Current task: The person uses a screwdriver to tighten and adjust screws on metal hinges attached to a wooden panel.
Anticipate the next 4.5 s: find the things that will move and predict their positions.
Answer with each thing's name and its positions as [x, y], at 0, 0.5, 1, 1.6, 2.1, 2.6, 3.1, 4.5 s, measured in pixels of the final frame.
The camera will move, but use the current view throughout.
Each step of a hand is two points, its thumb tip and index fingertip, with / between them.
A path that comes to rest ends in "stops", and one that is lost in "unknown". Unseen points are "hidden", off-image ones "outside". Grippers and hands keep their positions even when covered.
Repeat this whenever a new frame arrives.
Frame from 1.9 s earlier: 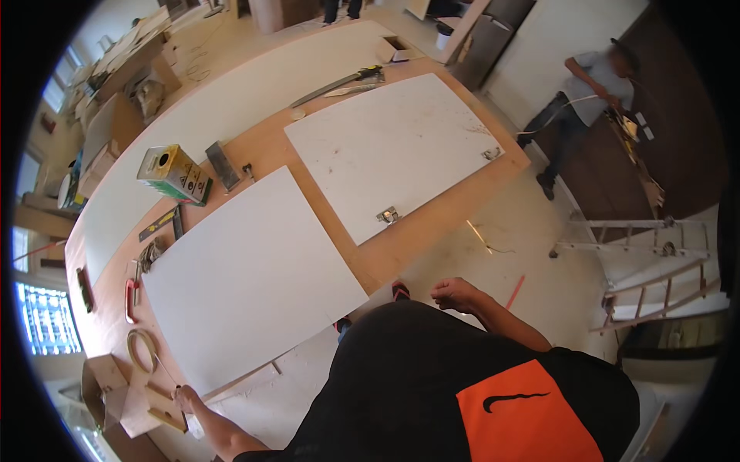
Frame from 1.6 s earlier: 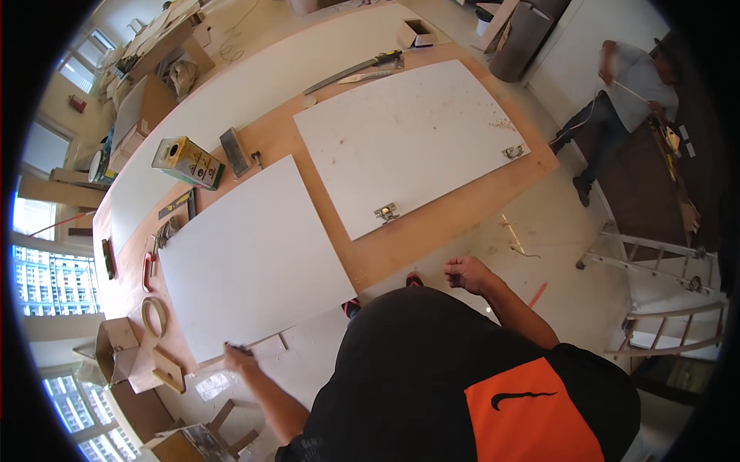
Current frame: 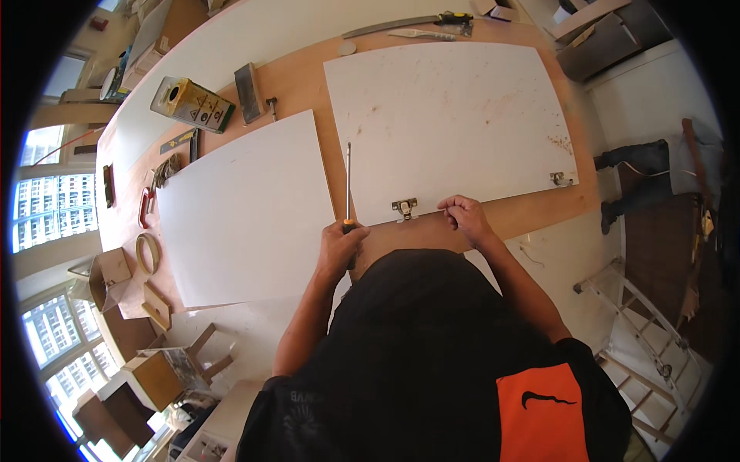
long screwdriver with black and orange handle: [348, 206] [386, 173] [388, 196] [401, 224] [402, 232] [407, 231] [399, 232] [366, 220]
left hand: [365, 225]/[361, 232] [390, 197]/[376, 195] [377, 226]/[372, 212] [381, 255]/[383, 234] [384, 259]/[387, 236] [385, 255]/[392, 246] [380, 239]/[394, 243] [348, 236]/[347, 227]
right hand: [447, 206]/[439, 204] [417, 197]/[424, 194] [444, 185]/[439, 182] [461, 184]/[457, 182] [465, 185]/[459, 185] [466, 186]/[459, 188] [463, 179]/[456, 184] [409, 206]/[402, 205]

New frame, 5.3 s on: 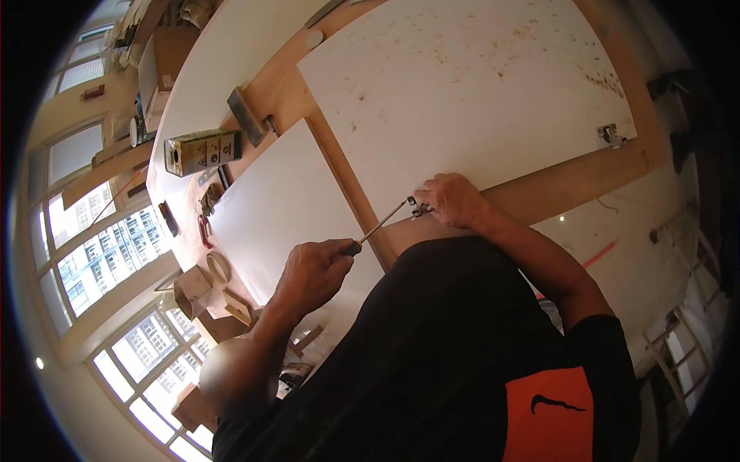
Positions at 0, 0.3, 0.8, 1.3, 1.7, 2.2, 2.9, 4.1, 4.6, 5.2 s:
long screwdriver with black and orange handle: [370, 233] [370, 234] [374, 226] [378, 227] [379, 227] stops
left hand: [345, 256]/[351, 244] [348, 253]/[353, 240] [349, 247]/[357, 239] [355, 247]/[361, 240] [355, 247]/[363, 240] [355, 249]/[362, 242] [359, 246]/[363, 236] [363, 245]/[366, 234] [363, 247]/[369, 240] [364, 249]/[371, 243]

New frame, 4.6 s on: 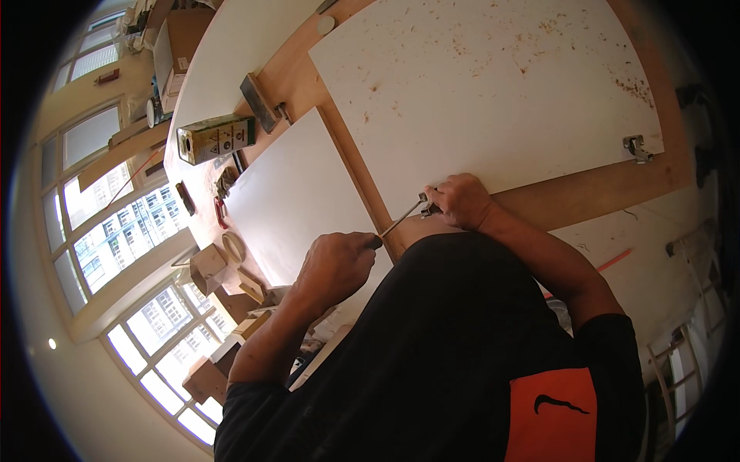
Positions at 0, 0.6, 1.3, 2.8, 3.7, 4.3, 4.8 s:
right hand: [438, 212]/[429, 186] [438, 210]/[431, 191] [441, 203]/[431, 192] [443, 192]/[430, 183] [443, 188]/[428, 179] [454, 183]/[442, 176] [446, 181]/[445, 178]

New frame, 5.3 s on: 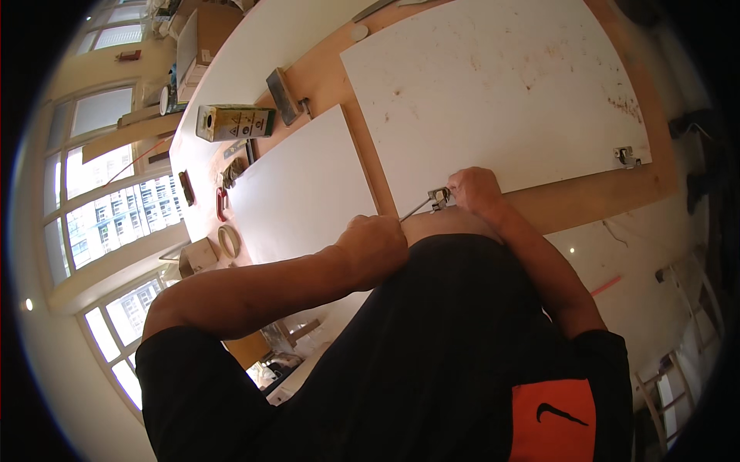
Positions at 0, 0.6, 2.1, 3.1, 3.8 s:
left hand: [390, 250]/[381, 241] [391, 236]/[388, 240] [382, 222]/[377, 216] [377, 227]/[377, 230] [380, 218]/[370, 229]

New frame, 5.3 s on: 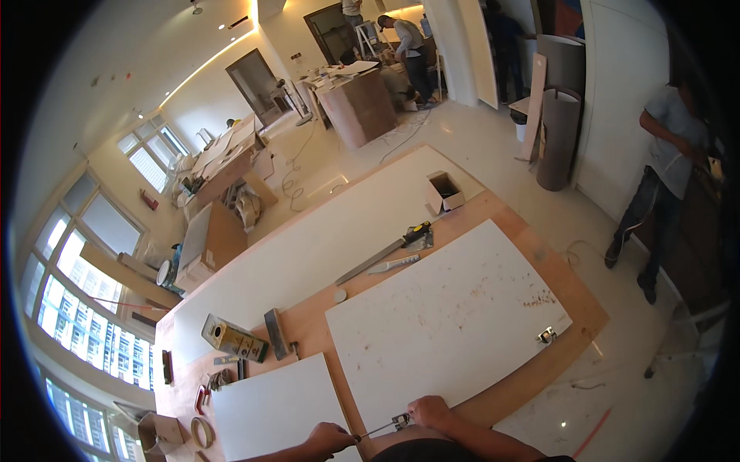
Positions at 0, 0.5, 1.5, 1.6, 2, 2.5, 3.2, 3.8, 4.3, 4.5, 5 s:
long screwdriver with black and orange handle: [367, 434] [374, 432] [370, 410] [389, 402] [540, 396] [653, 315] [654, 229] [670, 173] [672, 166] stops
left hand: [356, 438]/[347, 442] [354, 449]/[354, 445] [354, 426]/[358, 419] [374, 425]/[379, 415] [530, 414]/[526, 403] [655, 337]/[655, 329] [663, 237]/[661, 239] [681, 181]/[679, 181] [681, 174]/[679, 173] [680, 174]/[679, 174] [675, 175]/[673, 175]
right hand: [410, 411]/[411, 411] [408, 411]/[411, 411] [435, 409]/[434, 403] [462, 406]/[461, 401] [550, 421]/[550, 417] [617, 425]/[615, 422] [702, 235]/[701, 239] [680, 187]/[682, 191] [681, 174]/[681, 177] [681, 174]/[681, 177] [680, 168]/[679, 170]

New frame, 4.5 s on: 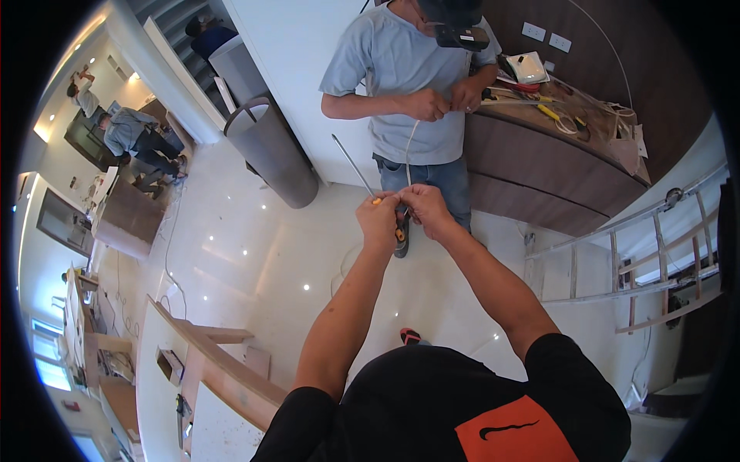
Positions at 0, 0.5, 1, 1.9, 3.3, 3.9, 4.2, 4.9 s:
long screwdriver with black and orange handle: [370, 191] [360, 195] [343, 271] [334, 288] [272, 366] hidden outside outside
left hand: [396, 194]/[395, 192] [386, 199]/[384, 197] [361, 268]/[359, 268] [353, 283]/[352, 282] [282, 368]/[275, 359] unknown
right hand: [398, 190]/[401, 195] [401, 171]/[402, 174] [397, 153]/[396, 158] outside [403, 323]/[404, 325] [404, 416]/[400, 414] [430, 422]/[422, 419] [430, 426]/[424, 425]

